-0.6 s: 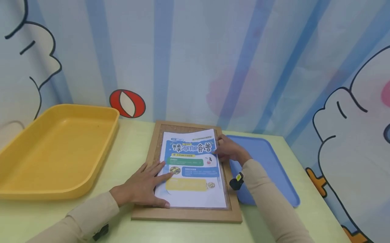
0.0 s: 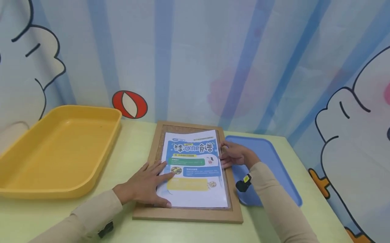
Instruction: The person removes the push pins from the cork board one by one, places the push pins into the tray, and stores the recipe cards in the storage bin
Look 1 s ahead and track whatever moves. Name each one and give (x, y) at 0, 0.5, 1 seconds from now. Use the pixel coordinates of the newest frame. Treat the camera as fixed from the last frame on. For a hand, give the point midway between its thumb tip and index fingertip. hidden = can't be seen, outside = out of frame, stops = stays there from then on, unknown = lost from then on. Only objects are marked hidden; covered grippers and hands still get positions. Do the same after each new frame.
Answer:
left hand: (175, 183) (171, 156) (166, 153)

